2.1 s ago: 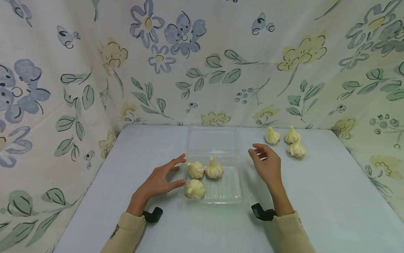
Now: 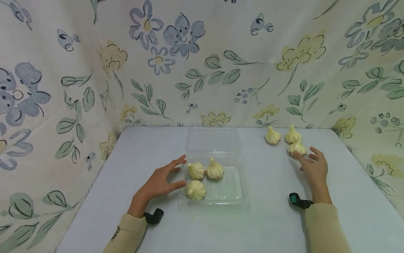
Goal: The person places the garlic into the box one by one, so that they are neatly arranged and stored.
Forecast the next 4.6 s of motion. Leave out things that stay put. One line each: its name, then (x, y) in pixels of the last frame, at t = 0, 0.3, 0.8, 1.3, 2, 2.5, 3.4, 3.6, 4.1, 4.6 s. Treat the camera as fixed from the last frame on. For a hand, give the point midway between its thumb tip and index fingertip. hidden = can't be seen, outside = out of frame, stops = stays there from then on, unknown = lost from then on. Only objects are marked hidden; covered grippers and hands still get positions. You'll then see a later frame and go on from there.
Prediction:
white garlic bulb: (297, 148) (297, 148) (297, 148) (297, 148) (297, 148) (299, 148) (297, 150) (296, 151) (290, 152) (279, 153)
right hand: (305, 150) (303, 149) (301, 147) (299, 147) (299, 147) (300, 148) (299, 150) (298, 151) (292, 152) (282, 153)

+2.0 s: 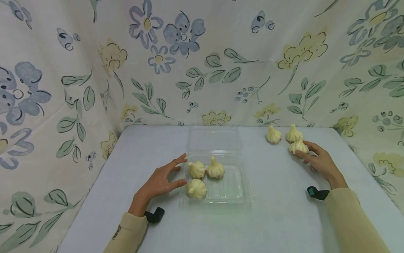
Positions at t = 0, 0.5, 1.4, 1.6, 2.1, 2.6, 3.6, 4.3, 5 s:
white garlic bulb: (299, 147) (300, 147) (298, 149) (297, 150) (292, 151) (280, 152) (261, 155) (255, 157) (240, 162)
right hand: (300, 146) (301, 147) (300, 149) (299, 150) (293, 151) (283, 152) (262, 157) (256, 158) (242, 164)

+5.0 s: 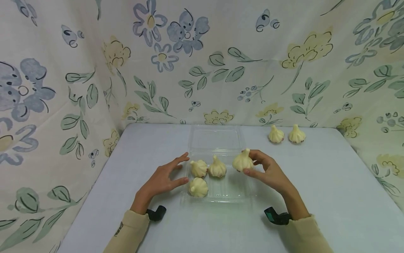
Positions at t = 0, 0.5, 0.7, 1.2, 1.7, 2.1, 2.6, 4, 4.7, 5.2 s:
white garlic bulb: (242, 162) (233, 167) (229, 171) (224, 176) (222, 182) (221, 183) (218, 185) stops
right hand: (244, 163) (234, 169) (230, 173) (225, 179) (221, 184) (221, 185) (217, 187) (216, 187) (220, 181) (233, 165)

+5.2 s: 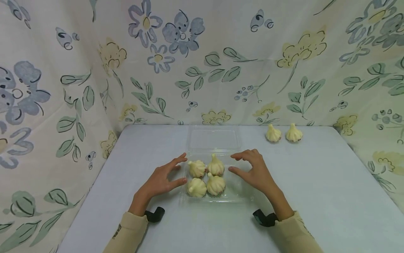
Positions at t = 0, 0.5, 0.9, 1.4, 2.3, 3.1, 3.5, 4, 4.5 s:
right hand: (230, 165) (246, 156) (257, 151) (266, 150) (274, 151) (279, 140) (278, 136) (275, 134) (274, 134)

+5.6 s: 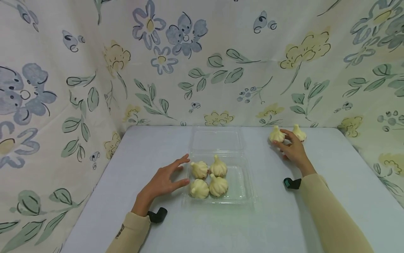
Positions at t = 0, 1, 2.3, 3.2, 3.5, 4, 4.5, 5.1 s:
white garlic bulb: (276, 136) (274, 140) (268, 145) (261, 143) (255, 144) (246, 150) (241, 155) (237, 162)
right hand: (278, 136) (276, 140) (270, 145) (262, 144) (256, 144) (246, 152) (242, 157) (238, 164)

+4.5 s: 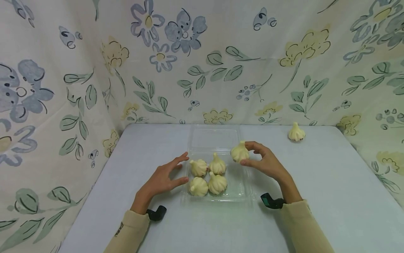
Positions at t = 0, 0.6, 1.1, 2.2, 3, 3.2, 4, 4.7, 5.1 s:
white garlic bulb: (240, 153) (236, 160) (234, 166) stops
right hand: (241, 155) (238, 162) (235, 167) (232, 170) (231, 170) (231, 170) (232, 171) (232, 169) (233, 167)

